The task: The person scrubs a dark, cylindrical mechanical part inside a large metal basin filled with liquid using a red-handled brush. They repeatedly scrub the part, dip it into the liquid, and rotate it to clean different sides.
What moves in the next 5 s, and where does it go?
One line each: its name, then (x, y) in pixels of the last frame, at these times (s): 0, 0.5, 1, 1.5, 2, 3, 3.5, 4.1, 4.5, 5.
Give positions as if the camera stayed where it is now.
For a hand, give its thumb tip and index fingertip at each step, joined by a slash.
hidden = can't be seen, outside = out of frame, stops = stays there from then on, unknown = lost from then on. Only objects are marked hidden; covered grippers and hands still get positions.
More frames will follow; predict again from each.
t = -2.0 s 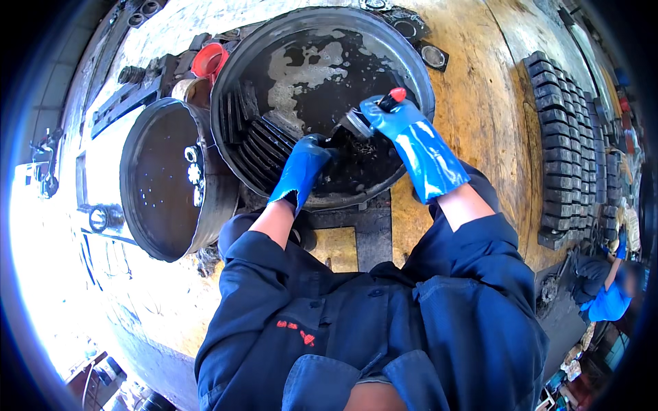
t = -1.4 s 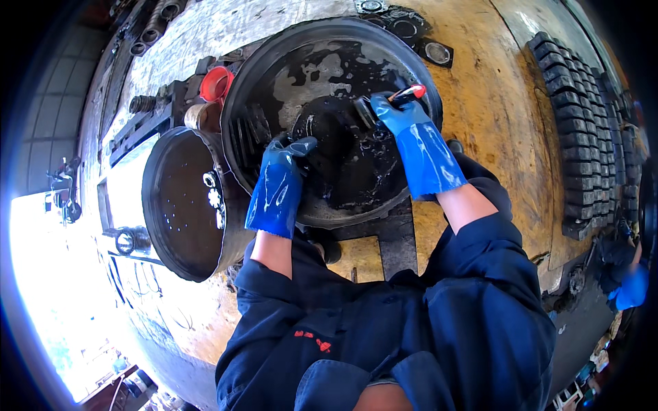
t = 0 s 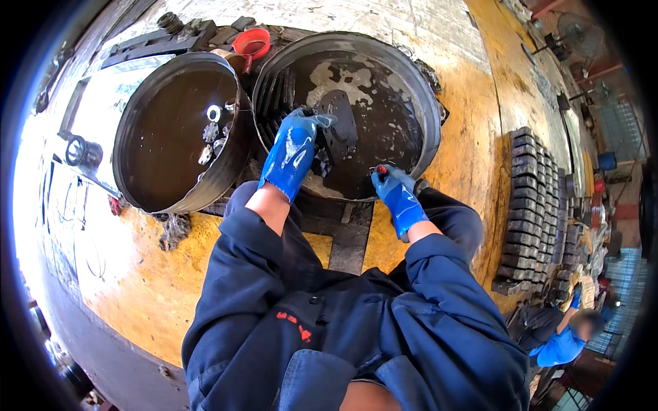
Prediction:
red-handled brush: (381, 172) (385, 172) (385, 175) (383, 174) (381, 174) (378, 174) (376, 174) (375, 174) (361, 175) (358, 182)
dark oval flanged metal part: (335, 125) (331, 132) (333, 137) (326, 134) (317, 133) (314, 131) (313, 131) (312, 131) (343, 142) (414, 66)
left hand: (324, 120)/(321, 115) (332, 134)/(321, 127) (334, 134)/(323, 127) (326, 132)/(312, 126) (313, 127)/(304, 120) (309, 124)/(303, 117) (308, 124)/(302, 117) (306, 127)/(302, 118) (333, 119)/(337, 109) (413, 57)/(418, 56)
right hand: (376, 174)/(381, 170) (377, 174)/(384, 173) (379, 175)/(384, 173) (379, 175)/(383, 172) (378, 175)/(383, 173) (376, 176)/(381, 174) (375, 176)/(380, 174) (375, 176)/(380, 174) (367, 178)/(372, 172) (361, 181)/(369, 169)

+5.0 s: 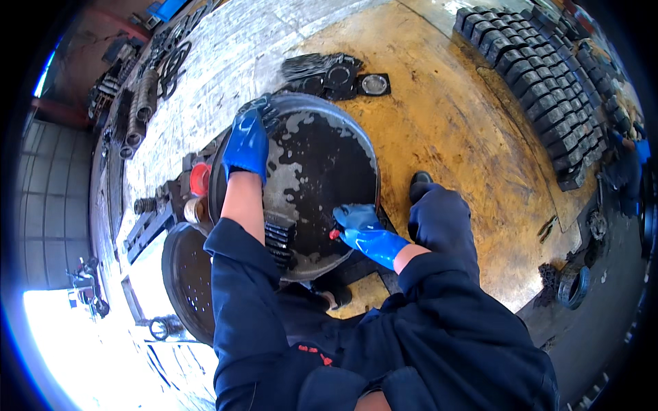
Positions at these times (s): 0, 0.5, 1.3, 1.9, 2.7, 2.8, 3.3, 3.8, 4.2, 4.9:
red-handled brush: (336, 232) (337, 213) (315, 215) (314, 231) (317, 186) (303, 178) (321, 175) (316, 186) (305, 198) (311, 199)
dark square-flanged cylindrical housing: hidden hidden (233, 200) (240, 187) (241, 173) (243, 179) (292, 216) (303, 223) (301, 233) (306, 232)
left hand: (257, 113)/(264, 102) (317, 241)/(317, 237) (234, 212)/(224, 206) (240, 192)/(234, 189) (225, 188)/(227, 183) (234, 199)/(237, 192) (282, 246)/(282, 240) (299, 239)/(305, 232) (288, 245)/(288, 231) (294, 238)/(292, 228)
right hand: (338, 229)/(336, 214) (338, 210)/(338, 205) (315, 222)/(316, 215) (320, 232)/(320, 226) (307, 199)/(314, 198) (292, 180)/(296, 182) (303, 184)/(309, 189) (308, 184)/(313, 189) (298, 204)/(308, 206) (303, 205)/(311, 209)

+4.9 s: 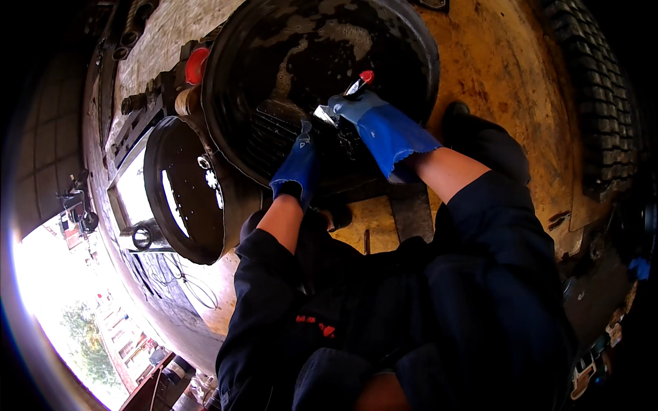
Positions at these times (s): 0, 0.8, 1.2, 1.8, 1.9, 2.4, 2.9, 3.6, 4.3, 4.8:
red-handled brush: (344, 97) (368, 77) (336, 74) (374, 80) (387, 71) (369, 68) (372, 89) (348, 92) (368, 88) (356, 119)
dark square-flanged cylindrical housing: (329, 136) (322, 105) (314, 113) (310, 106) (319, 106) (332, 126) (325, 122) (327, 122) (328, 120) (322, 125)
left hand: (313, 140)/(312, 128) (299, 129)/(304, 110) (294, 133)/(300, 112) (287, 126)/(295, 109) (296, 125)/(302, 108) (332, 122)/(331, 116) (324, 127)/(317, 112) (329, 148)/(325, 133) (333, 139)/(328, 126) (305, 142)/(307, 131)
right hand: (333, 101)/(340, 108) (351, 89)/(358, 91) (327, 72)/(331, 81) (359, 91)/(362, 93) (372, 78)/(377, 83) (358, 81)/(365, 82) (356, 102)/(359, 107) (339, 94)/(342, 92) (353, 88)/(361, 94) (339, 133)/(353, 132)

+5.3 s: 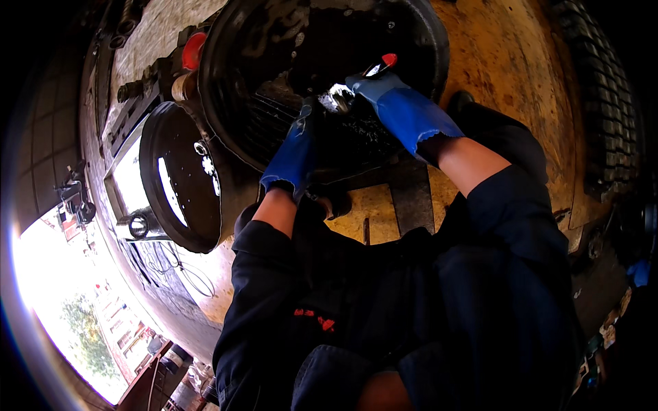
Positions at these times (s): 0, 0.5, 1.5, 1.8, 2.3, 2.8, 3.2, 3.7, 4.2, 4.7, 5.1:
red-handled brush: (360, 82) (363, 100) (366, 98) (351, 86) (362, 78) (382, 65) (334, 77) (376, 73) (346, 80) (367, 66) (352, 84)
dark square-flanged cylindrical housing: (331, 113) (332, 115) (338, 117) (327, 98) (323, 97) (316, 104) (313, 107) (314, 101) (318, 101) (317, 98) (319, 93)
left hand: (313, 127)/(314, 114) (312, 120)/(320, 115) (326, 117)/(330, 108) (307, 116)/(312, 102) (298, 116)/(305, 104) (296, 112)/(301, 96) (291, 126)/(291, 110) (291, 114)/(293, 93) (290, 113)/(295, 96) (292, 111)/(298, 94) (302, 97)/(309, 81)
right hand: (347, 89)/(357, 94) (349, 112)/(364, 113) (356, 100)/(360, 105) (344, 100)/(359, 93) (340, 97)/(350, 93) (361, 73)/(370, 75) (322, 79)/(328, 89) (363, 75)/(368, 76) (339, 89)/(333, 72) (352, 67)/(356, 72) (337, 91)/(342, 95)

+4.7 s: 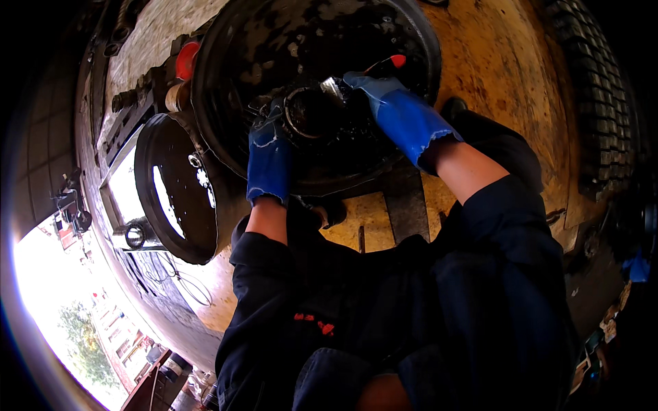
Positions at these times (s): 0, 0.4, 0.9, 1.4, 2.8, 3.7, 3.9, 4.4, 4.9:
red-handled brush: (360, 77) (345, 96) (362, 82) (359, 91) (348, 61) (357, 63) (371, 86) hidden hidden
dark square-flanged cylindrical housing: (311, 111) (313, 107) (310, 114) (309, 111) (314, 109) (306, 108) (302, 108) (312, 105) (310, 126)
left hand: (286, 125)/(291, 107) (296, 111)/(303, 94) (292, 122)/(298, 108) (281, 124)/(286, 104) (281, 118)/(288, 103) (283, 108)/(284, 92) (280, 108)/(283, 93) (295, 111)/(291, 98) (302, 116)/(299, 108)
right hand: (345, 79)/(349, 83) (330, 103)/(336, 107) (363, 90)/(367, 78) (346, 102)/(360, 101) (327, 71)/(334, 71) (344, 72)/(349, 70) (353, 94)/(364, 92) (335, 123)/(325, 110) (342, 126)/(352, 113)

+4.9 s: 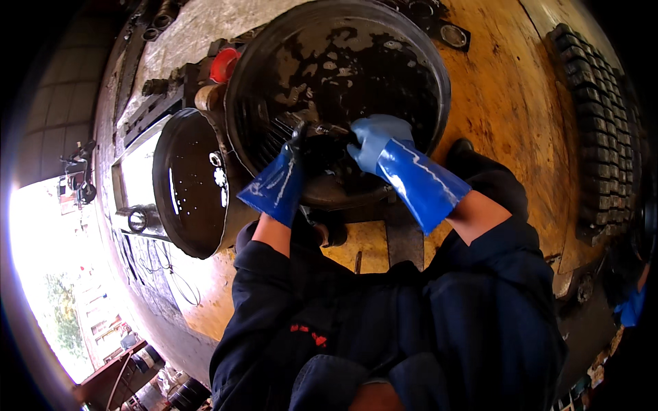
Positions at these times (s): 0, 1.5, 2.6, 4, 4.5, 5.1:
red-handled brush: hidden (360, 115) (360, 115) (360, 115) (369, 113) (344, 143)
dark square-flanged cylindrical housing: (326, 146) (336, 152) (328, 154) (411, 27) (424, 24) (424, 24)
left hand: (320, 136)/(319, 129) (342, 170)/(340, 171) (338, 169)/(333, 171) (339, 171)/(332, 170) (349, 165)/(340, 164) (361, 170)/(342, 152)
right hand: (354, 149)/(364, 139) (349, 172)/(363, 163) (346, 176)/(362, 166) (393, 20)/(401, 24) (372, 113)/(387, 109) (341, 148)/(348, 140)

